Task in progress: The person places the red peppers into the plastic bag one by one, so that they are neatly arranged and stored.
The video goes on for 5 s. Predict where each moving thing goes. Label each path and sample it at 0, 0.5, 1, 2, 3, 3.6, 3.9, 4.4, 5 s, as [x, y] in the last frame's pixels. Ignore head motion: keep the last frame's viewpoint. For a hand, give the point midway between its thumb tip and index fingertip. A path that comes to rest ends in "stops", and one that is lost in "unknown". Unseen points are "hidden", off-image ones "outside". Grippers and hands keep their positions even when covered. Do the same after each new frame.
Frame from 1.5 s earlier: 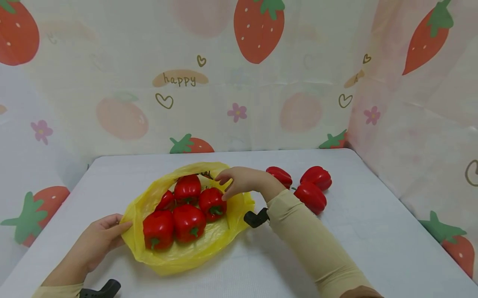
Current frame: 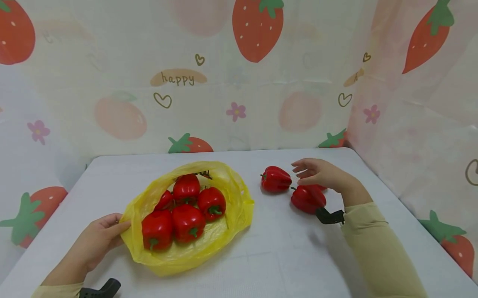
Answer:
red bell pepper: [308, 199] [308, 199] [307, 199] [303, 200] [252, 202] [233, 210] [232, 213] [230, 212] [225, 215]
right hand: [287, 172] [296, 179] [296, 188] [294, 193] [248, 196] [227, 205] [226, 206] [224, 204] [220, 208]

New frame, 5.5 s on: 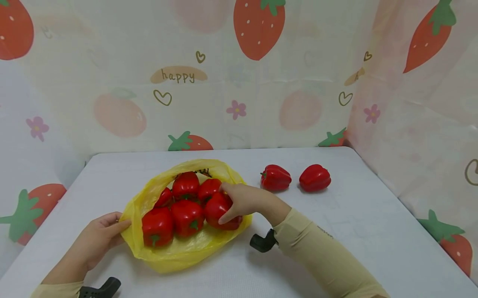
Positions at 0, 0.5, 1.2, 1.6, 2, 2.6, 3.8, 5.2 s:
right hand: [217, 204] [214, 202] [223, 203] [224, 206] [222, 204] [220, 201] [241, 176] [272, 168]

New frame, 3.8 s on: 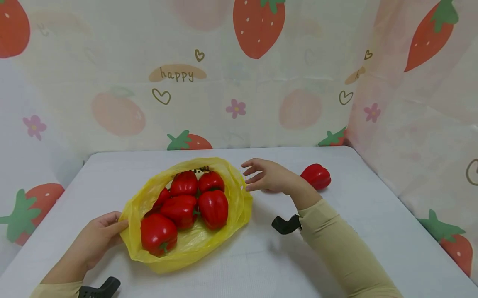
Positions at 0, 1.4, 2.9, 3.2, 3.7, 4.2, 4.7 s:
red bell pepper: [276, 177] [276, 177] [269, 178] [266, 174] [250, 168] [227, 171] [207, 176]
right hand: [240, 176] [272, 168] [268, 175] [266, 172] [252, 167] [228, 169] [209, 172]

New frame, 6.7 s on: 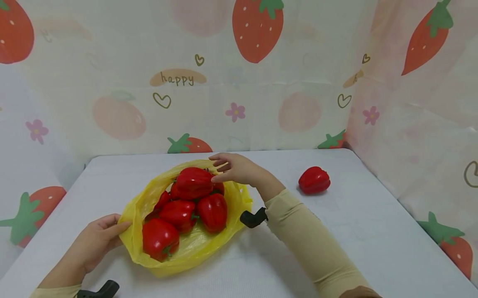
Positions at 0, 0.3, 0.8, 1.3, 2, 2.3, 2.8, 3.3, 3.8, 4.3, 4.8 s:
red bell pepper: [314, 180] [314, 180] [314, 180] [314, 180] [314, 180] [314, 181] [309, 185] [307, 189] [304, 189] [295, 181] [276, 175]
right hand: [210, 168] [228, 161] [260, 157] [288, 156] [306, 162] [305, 167] [304, 174] [301, 180] [299, 181] [291, 175] [273, 169]

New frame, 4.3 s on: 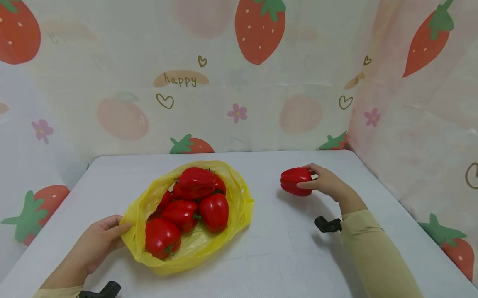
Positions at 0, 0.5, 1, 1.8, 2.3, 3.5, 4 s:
red bell pepper: [297, 181] [278, 175] [250, 175] [212, 205] [201, 220] [200, 231] [201, 229]
right hand: [292, 175] [275, 170] [249, 171] [210, 199] [198, 213] [198, 224] [203, 213]

